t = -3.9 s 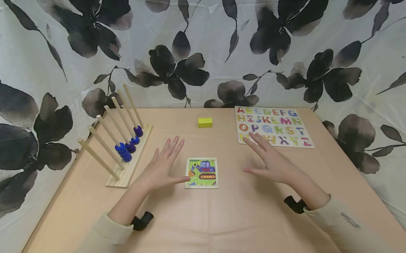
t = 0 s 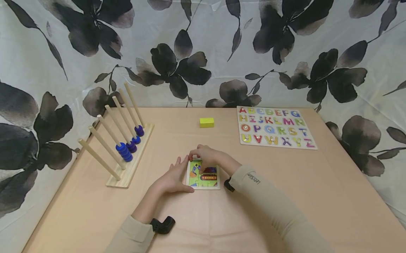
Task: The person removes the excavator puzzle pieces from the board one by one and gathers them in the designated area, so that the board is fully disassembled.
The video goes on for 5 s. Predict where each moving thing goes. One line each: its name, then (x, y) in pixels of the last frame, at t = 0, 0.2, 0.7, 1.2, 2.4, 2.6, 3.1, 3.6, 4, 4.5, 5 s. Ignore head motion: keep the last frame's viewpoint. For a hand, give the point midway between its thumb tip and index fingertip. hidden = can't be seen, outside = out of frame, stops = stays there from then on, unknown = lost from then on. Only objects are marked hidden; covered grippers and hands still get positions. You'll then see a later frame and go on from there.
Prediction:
green corner puzzle piece with excavator arm: (195, 165) (195, 166) (195, 164) (197, 166) (231, 162) (232, 162) (232, 163) hidden hidden hidden hidden
right hand: (192, 169) (193, 169) (192, 167) (194, 168) (230, 164) (232, 164) (228, 161) (211, 162) (198, 164) stops

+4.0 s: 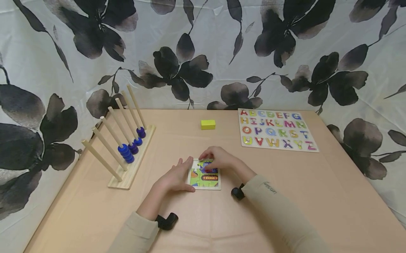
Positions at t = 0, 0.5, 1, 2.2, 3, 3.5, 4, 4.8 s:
green edge puzzle piece with blue cab window: (204, 164) (204, 163) (203, 164) (204, 164) (202, 164) (210, 162) (229, 161) (247, 164)
right hand: (200, 165) (198, 168) (198, 168) (201, 166) (201, 163) (209, 158) (230, 157) (247, 160)

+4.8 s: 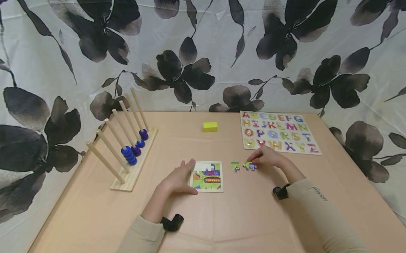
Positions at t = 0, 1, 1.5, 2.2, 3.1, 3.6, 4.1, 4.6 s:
green corner puzzle piece with cab rear: (216, 168) (216, 168) (216, 168) (216, 168) (217, 164) (216, 165) (216, 164) (227, 161)
right hand: (250, 162) (244, 161) (229, 162) (214, 164) (213, 168) (213, 167) (213, 165) (223, 163)

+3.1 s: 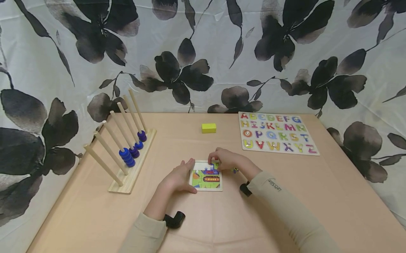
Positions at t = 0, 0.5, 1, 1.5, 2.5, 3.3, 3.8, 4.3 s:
green corner puzzle piece with cab rear: (216, 165) (215, 166) (215, 166) (225, 162) (259, 166) (261, 168) stops
right hand: (212, 169) (212, 168) (212, 166) (222, 164) (259, 167) (262, 169) (255, 166) (239, 167)

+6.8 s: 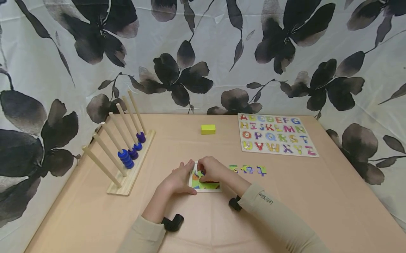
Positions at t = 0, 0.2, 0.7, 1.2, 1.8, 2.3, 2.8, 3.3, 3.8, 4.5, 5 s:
green edge puzzle piece with orange bucket: (197, 175) (197, 175) (199, 175) (212, 176) (232, 180) (236, 183) stops
right hand: (198, 177) (197, 177) (198, 176) (213, 179) (233, 183) (236, 186) (237, 186) (228, 182) (210, 179) (203, 176) (204, 177)

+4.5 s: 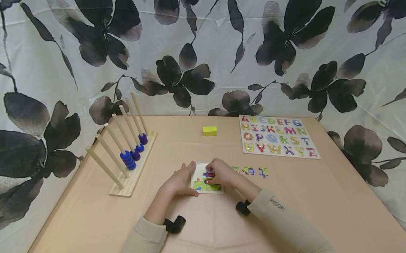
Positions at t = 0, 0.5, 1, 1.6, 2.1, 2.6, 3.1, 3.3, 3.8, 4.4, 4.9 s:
purple and red center puzzle piece: (208, 176) (208, 176) (207, 176) (210, 177) (226, 176) (249, 178) (250, 183) (250, 184) (250, 184) (251, 190) (251, 190)
right hand: (205, 177) (205, 178) (205, 178) (209, 178) (225, 177) (246, 181) (250, 184) (250, 186) (250, 184) (234, 180) (218, 178)

